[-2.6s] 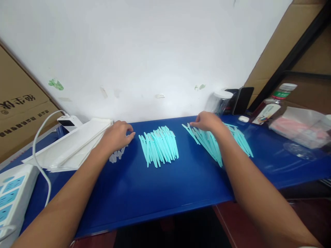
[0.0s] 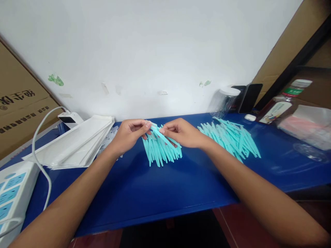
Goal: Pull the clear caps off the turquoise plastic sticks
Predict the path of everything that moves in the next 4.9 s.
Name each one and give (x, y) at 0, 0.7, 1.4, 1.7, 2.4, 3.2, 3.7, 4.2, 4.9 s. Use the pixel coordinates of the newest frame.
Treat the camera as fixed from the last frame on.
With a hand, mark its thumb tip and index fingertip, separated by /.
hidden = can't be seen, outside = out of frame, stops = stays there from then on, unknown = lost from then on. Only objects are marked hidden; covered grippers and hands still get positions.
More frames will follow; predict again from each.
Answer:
small bunch of turquoise sticks: (163, 138) (159, 135) (159, 136) (160, 135) (172, 144) hidden hidden hidden hidden
small bunch of turquoise sticks: hidden hidden hidden hidden hidden hidden hidden (206, 142) (184, 147)
few clear caps: hidden hidden hidden (147, 127) (133, 116) (131, 123) hidden hidden hidden
left hand: (154, 125)/(155, 130) (155, 125)/(155, 130) (154, 128)/(154, 133) (149, 125)/(150, 128) (133, 111)/(136, 117) (134, 120)/(132, 128) (127, 138)/(123, 139) (135, 130)/(136, 129) (163, 138)/(165, 122)
right hand: (158, 134)/(168, 143) (157, 140)/(161, 141) (159, 143)/(163, 145) (160, 142)/(163, 144) (165, 139)/(171, 143) (168, 135)/(175, 141) (194, 126)/(201, 126) (199, 140)/(205, 140) (174, 144)/(176, 149)

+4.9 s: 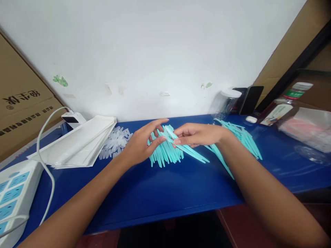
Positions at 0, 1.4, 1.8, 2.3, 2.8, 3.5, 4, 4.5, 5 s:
small bunch of turquoise sticks: (185, 147) (173, 133) (174, 136) (174, 137) (170, 131) (166, 120) (164, 124) (165, 133) (167, 138)
turquoise plastic stick: hidden hidden hidden hidden hidden (166, 115) (162, 116) (163, 119) (167, 122)
left hand: (165, 138)/(166, 122) (157, 133)/(154, 135) (160, 136)/(157, 136) (160, 136)/(158, 136) (157, 132)/(154, 134) (155, 127)/(150, 137) (150, 124)/(144, 134) (150, 126)/(145, 134) (153, 128)/(146, 136)
right hand: (176, 144)/(177, 149) (179, 121)/(178, 127) (172, 128)/(175, 127) (171, 129)/(170, 129) (175, 123)/(175, 124) (163, 134)/(168, 128) (167, 121)/(169, 124) (168, 130)/(170, 134) (164, 144)/(169, 147)

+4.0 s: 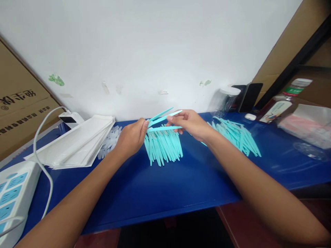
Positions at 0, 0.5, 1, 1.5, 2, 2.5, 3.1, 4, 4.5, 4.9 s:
small bunch of turquoise sticks: (163, 123) (164, 132) (166, 137) (174, 132) (186, 136) (181, 141) hidden hidden hidden hidden
turquoise plastic stick: (160, 115) (162, 118) (166, 120) (152, 111) (157, 115) (158, 118) (162, 129) (182, 142) hidden hidden
few clear caps: hidden hidden hidden (141, 125) (146, 127) (147, 129) (138, 127) (129, 126) hidden hidden
left hand: (148, 124)/(143, 133) (149, 126)/(144, 133) (151, 127)/(145, 135) (141, 119)/(135, 129) (145, 122)/(140, 131) (146, 124)/(141, 133) (154, 130)/(147, 138) (129, 120)/(124, 128) unknown
right hand: (165, 120)/(168, 123) (166, 129)/(169, 133) (163, 143)/(168, 146) (173, 136)/(179, 140) (180, 135)/(190, 139) (177, 140)/(188, 143) (166, 129)/(169, 133) (180, 137)/(179, 134) (181, 128)/(184, 131) (194, 138)/(200, 136)

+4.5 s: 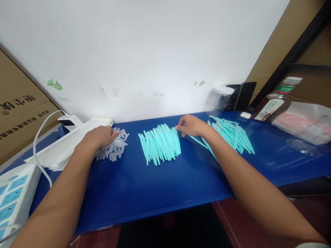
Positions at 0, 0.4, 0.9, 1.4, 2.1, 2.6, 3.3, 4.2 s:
turquoise plastic stick: (197, 141) (196, 140) (192, 132) (162, 131) (181, 132) (177, 141) hidden hidden
large bunch of turquoise sticks: hidden hidden hidden hidden hidden hidden (211, 142) (179, 130)
right hand: (177, 128)/(180, 131) (190, 138)/(196, 135) (189, 129)/(191, 131) (163, 132)/(164, 135) (174, 131)/(181, 135) (174, 132)/(180, 138) (197, 136)/(201, 131) (171, 111)/(170, 113)

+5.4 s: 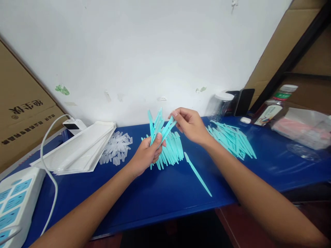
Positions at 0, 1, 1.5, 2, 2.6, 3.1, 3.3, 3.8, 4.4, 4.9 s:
large bunch of turquoise sticks: (157, 132) (151, 129) (154, 131) (158, 132) (155, 132) (149, 129) (152, 129) (155, 133) (150, 129) (154, 130)
pair of turquoise sticks: hidden hidden hidden hidden hidden hidden hidden hidden (161, 124) (160, 132)
pair of clear caps: hidden hidden hidden hidden hidden (189, 135) (192, 141) (193, 140) hidden hidden
left hand: (163, 135)/(165, 147) (157, 133)/(161, 139) (157, 134)/(158, 142) (160, 136)/(161, 145) (155, 136)/(153, 144) (151, 131)/(153, 139) (155, 133)/(156, 141) (161, 136)/(160, 146) (155, 131)/(158, 145) (159, 133)/(163, 145)
right hand: (172, 112)/(170, 120) (170, 119)/(170, 122) (170, 118)/(171, 120) (173, 114)/(175, 119) (169, 122)/(171, 125) (186, 132)/(189, 135) (189, 140)/(192, 141) (177, 112)/(176, 124) (158, 128)/(161, 131) (157, 128)/(160, 132)

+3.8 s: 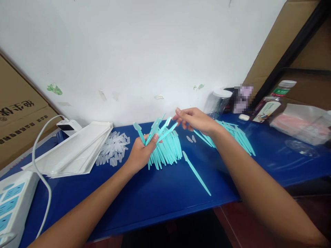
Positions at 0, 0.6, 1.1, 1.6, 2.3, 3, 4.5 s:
large bunch of turquoise sticks: (153, 132) (147, 129) (151, 129) (146, 128) (139, 127) (150, 132) (152, 133)
pair of turquoise sticks: hidden (159, 122) (158, 131) (168, 130) (172, 144) hidden hidden
left hand: (158, 135)/(158, 145) (153, 131)/(155, 145) (157, 132)/(161, 145) unknown
right hand: (175, 110)/(174, 123) (156, 127)/(158, 130) (155, 127)/(158, 131) (165, 127)/(172, 132) (169, 139)/(174, 142) (158, 128)/(160, 132) (160, 126)/(164, 125)

